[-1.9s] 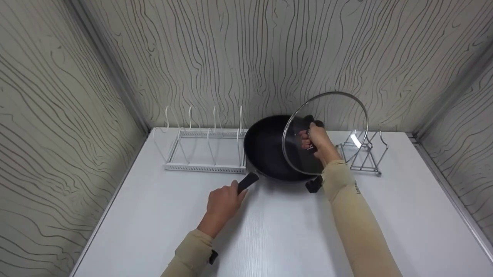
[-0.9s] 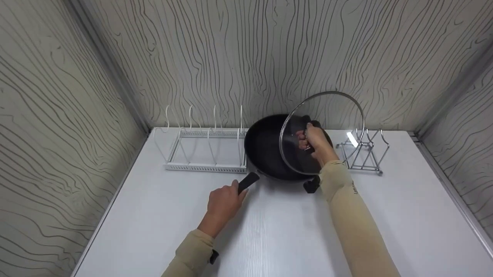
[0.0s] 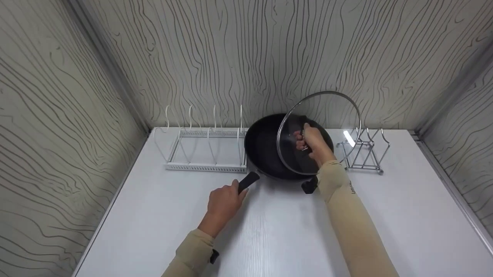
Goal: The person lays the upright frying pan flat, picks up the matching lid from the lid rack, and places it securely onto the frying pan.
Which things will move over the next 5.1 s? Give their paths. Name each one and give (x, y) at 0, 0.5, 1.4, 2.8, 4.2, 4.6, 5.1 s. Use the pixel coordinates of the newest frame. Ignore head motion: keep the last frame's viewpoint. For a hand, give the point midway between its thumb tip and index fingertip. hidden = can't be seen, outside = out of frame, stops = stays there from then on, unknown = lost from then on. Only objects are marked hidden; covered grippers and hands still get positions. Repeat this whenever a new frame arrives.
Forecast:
glass pan lid with black handle: (319, 133) (318, 133) (314, 133) (311, 135) (308, 136) stops
right hand: (306, 135) (306, 135) (302, 136) (299, 138) (296, 140) stops

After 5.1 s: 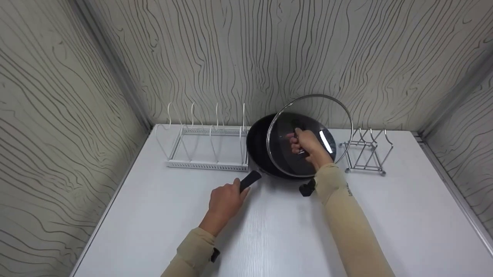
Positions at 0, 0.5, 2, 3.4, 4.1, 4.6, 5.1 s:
glass pan lid with black handle: (310, 136) (307, 136) (305, 138) (302, 140) stops

